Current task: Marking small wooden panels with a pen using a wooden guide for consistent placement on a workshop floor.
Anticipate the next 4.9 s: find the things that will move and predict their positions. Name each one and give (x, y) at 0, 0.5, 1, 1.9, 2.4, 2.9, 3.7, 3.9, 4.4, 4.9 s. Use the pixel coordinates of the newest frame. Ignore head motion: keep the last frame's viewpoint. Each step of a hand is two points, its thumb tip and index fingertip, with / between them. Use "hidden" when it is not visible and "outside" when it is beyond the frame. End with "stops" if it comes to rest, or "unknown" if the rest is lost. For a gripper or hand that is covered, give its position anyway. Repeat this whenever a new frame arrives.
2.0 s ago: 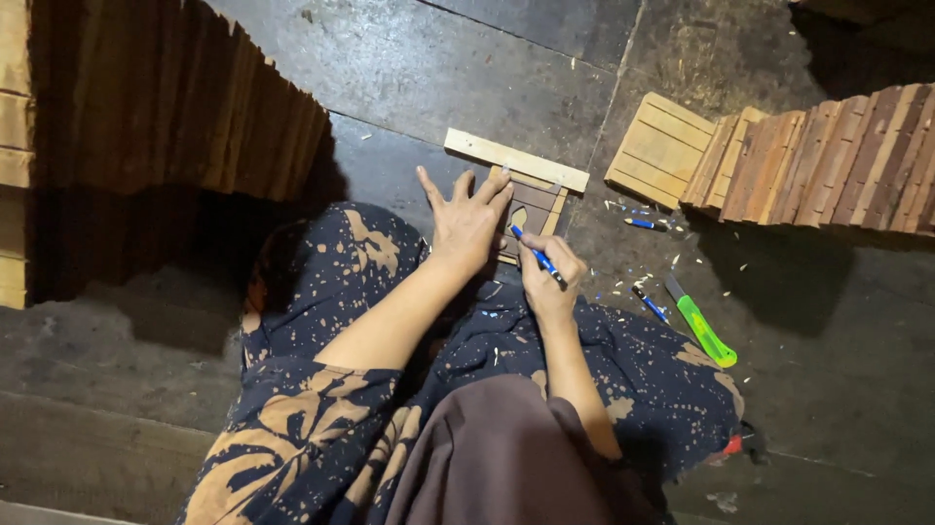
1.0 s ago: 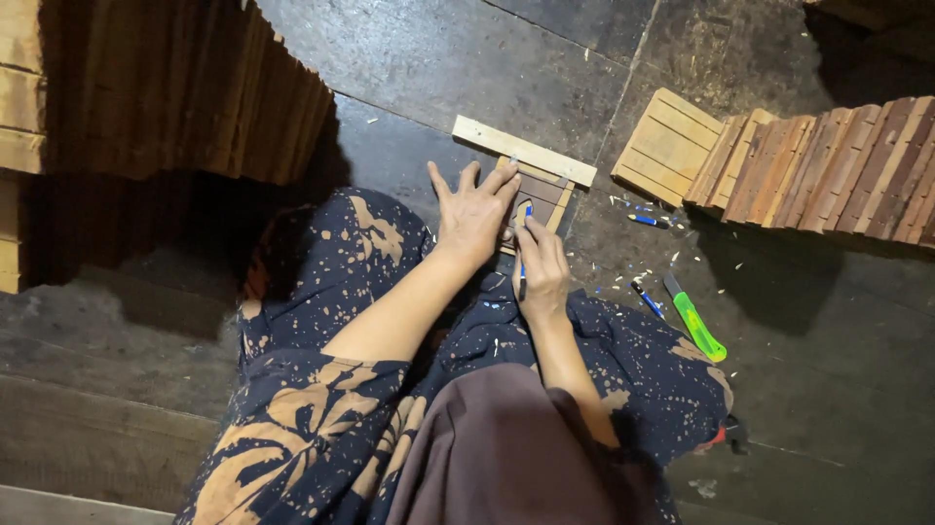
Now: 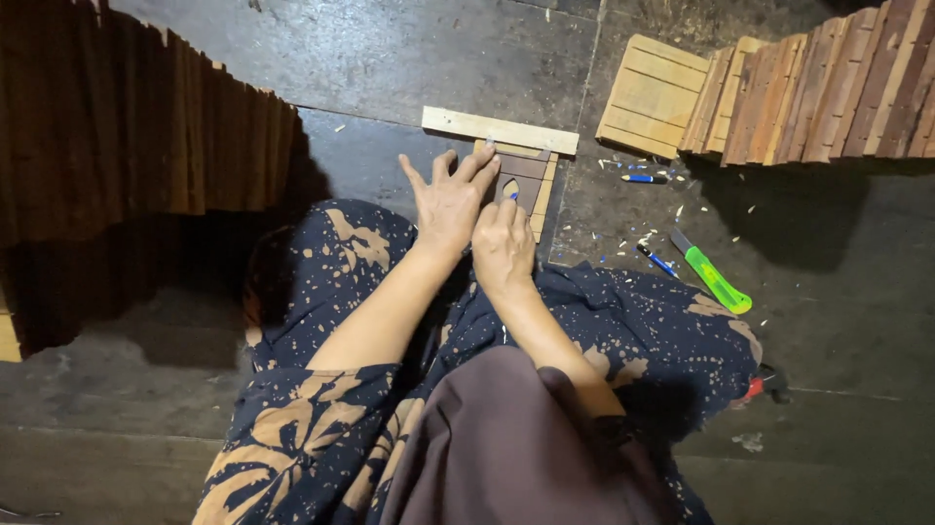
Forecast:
blue pencil: (514, 200) (518, 209) (525, 192) (538, 165) (531, 195) (511, 274) (499, 281) (501, 285) (553, 205) (514, 165)
dark brown cut-out template: (517, 187) (519, 186) (506, 213) (504, 193) (510, 189) (508, 190) (507, 188) (506, 191) (497, 187) (490, 191)
grooved light wooden panel: (522, 190) (523, 189) (510, 197) (507, 195) (514, 192) (512, 191) (510, 189) (509, 190) (498, 186) (493, 190)
left hand: (485, 199)/(494, 168) (482, 206)/(496, 166) (481, 214)/(494, 170) (490, 219)/(491, 163) (487, 217)/(491, 162) (487, 213)/(489, 160) (484, 215)/(489, 162) (483, 215)/(487, 161) (476, 212)/(479, 158) (474, 214)/(475, 161)
right hand: (494, 210)/(493, 216) (495, 220)/(492, 226) (510, 191)/(509, 186) (516, 185)/(514, 181) (520, 201)/(512, 198) (497, 256)/(491, 249) (494, 256)/(487, 251) (500, 252)/(492, 253) (529, 192)/(533, 187) (491, 152)/(494, 149)

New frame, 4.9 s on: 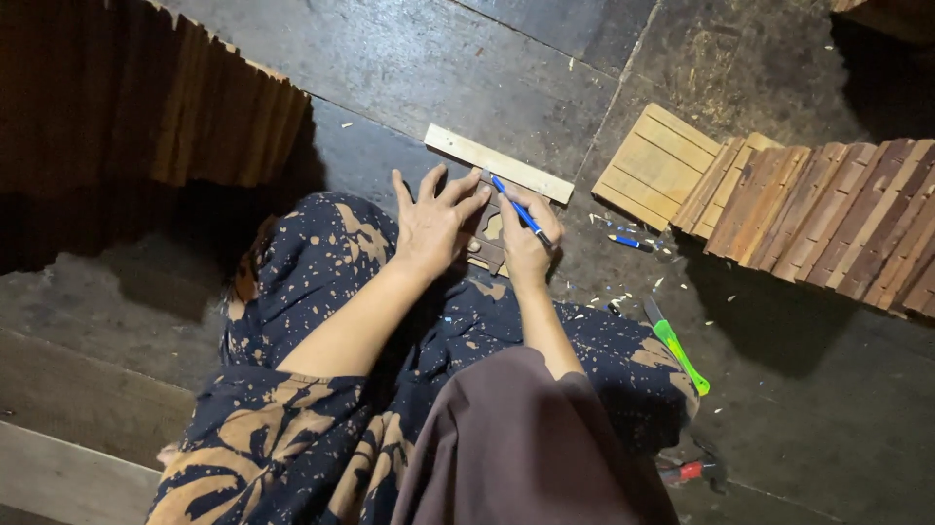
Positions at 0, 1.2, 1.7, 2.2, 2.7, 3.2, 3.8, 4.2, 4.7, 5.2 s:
blue pencil: (522, 213) (513, 229) (514, 266) (570, 260) (593, 259) (596, 272) (626, 254) (652, 190) (668, 193) (566, 261)
dark brown cut-out template: (492, 229) (453, 261) (513, 298) (560, 331) (567, 321) (569, 345) (632, 402) stops
grooved light wooden panel: (495, 227) (497, 222) (494, 219) (503, 211) (13, 309) outside outside stops
grooved light wooden panel: (654, 165) (654, 165) (654, 165) (654, 165) (654, 165) (654, 165) (654, 165) (674, 178) (684, 172) (550, 246)
left hand: (472, 247)/(484, 197) (469, 239)/(481, 193) (471, 222)/(478, 174) (522, 257)/(496, 169) (165, 340)/outside (42, 197)/outside (221, 341)/(173, 318) (260, 430)/(227, 370) (244, 401)/(224, 361) (498, 266)/(488, 225)
right hand: (501, 194)/(504, 193) (518, 233)/(509, 208) (509, 273)/(533, 247) (565, 276)/(584, 264) (587, 272)/(608, 260) (590, 283)/(610, 271) (606, 254)/(632, 243) (606, 186)/(685, 195) (608, 191)/(694, 200) (512, 268)/(585, 254)

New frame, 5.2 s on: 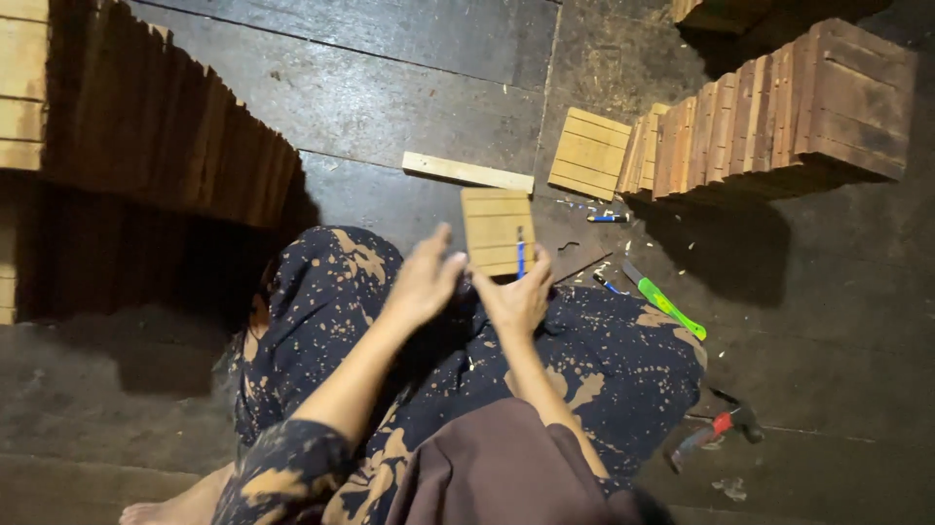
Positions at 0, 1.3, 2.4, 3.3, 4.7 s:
blue pencil: (522, 254) (545, 250) (483, 265) (481, 256) (533, 230)
dark brown cut-out template: (580, 258) (554, 241) (424, 220) (424, 202) (428, 196)
grooved light wooden panel: (498, 230) (471, 224) stops
left hand: (459, 256)/(445, 228) (459, 269)/(460, 218) (451, 243)/(448, 214) (457, 248)/(458, 217) (473, 264)/(465, 209)
right hand: (477, 269)/(536, 245) (537, 269)/(559, 262) (476, 281)/(492, 252) (476, 264)/(488, 242) (516, 217)/(524, 208)

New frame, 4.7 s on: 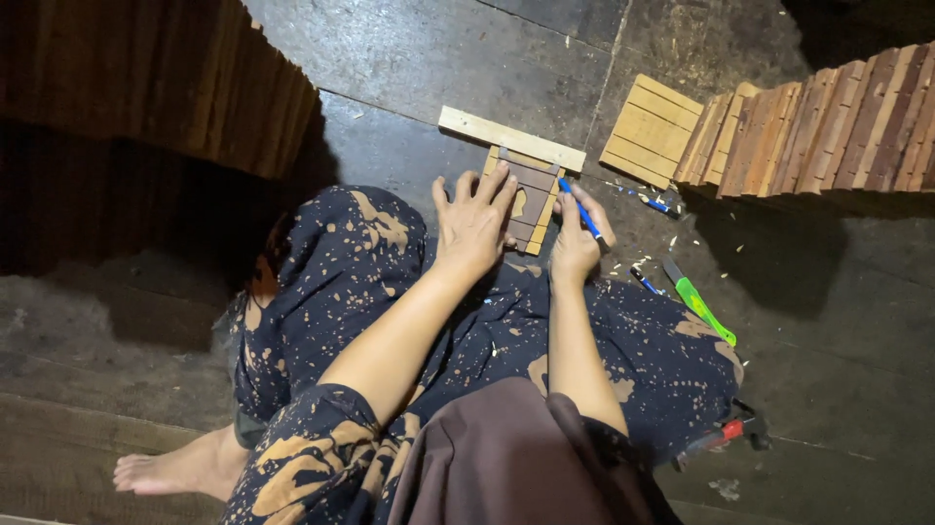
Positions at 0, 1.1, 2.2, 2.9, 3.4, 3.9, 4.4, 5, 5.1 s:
blue pencil: (583, 213) (586, 206) (498, 311) (476, 219) (468, 251) (475, 239) (465, 262) (518, 278) (517, 275)
dark brown cut-out template: (523, 200) (523, 197) (523, 204) (538, 188) (526, 190) (528, 183) (520, 192) stops
left hand: (511, 243)/(511, 182) (511, 238)/(512, 178) (517, 228)/(506, 183) (565, 208)/(548, 193) (590, 223)/(541, 194) (590, 221)/(540, 192) (571, 204)/(536, 190) (499, 188)/(520, 178) (500, 188)/(520, 178)
right hand: (567, 196)/(577, 188) (564, 184)/(570, 176) (492, 290)/(486, 272) (486, 295)/(475, 266) (538, 300)/(531, 276) (496, 292)/(488, 270) (486, 284)/(479, 265) (506, 256)/(504, 248) (505, 254)/(501, 246)

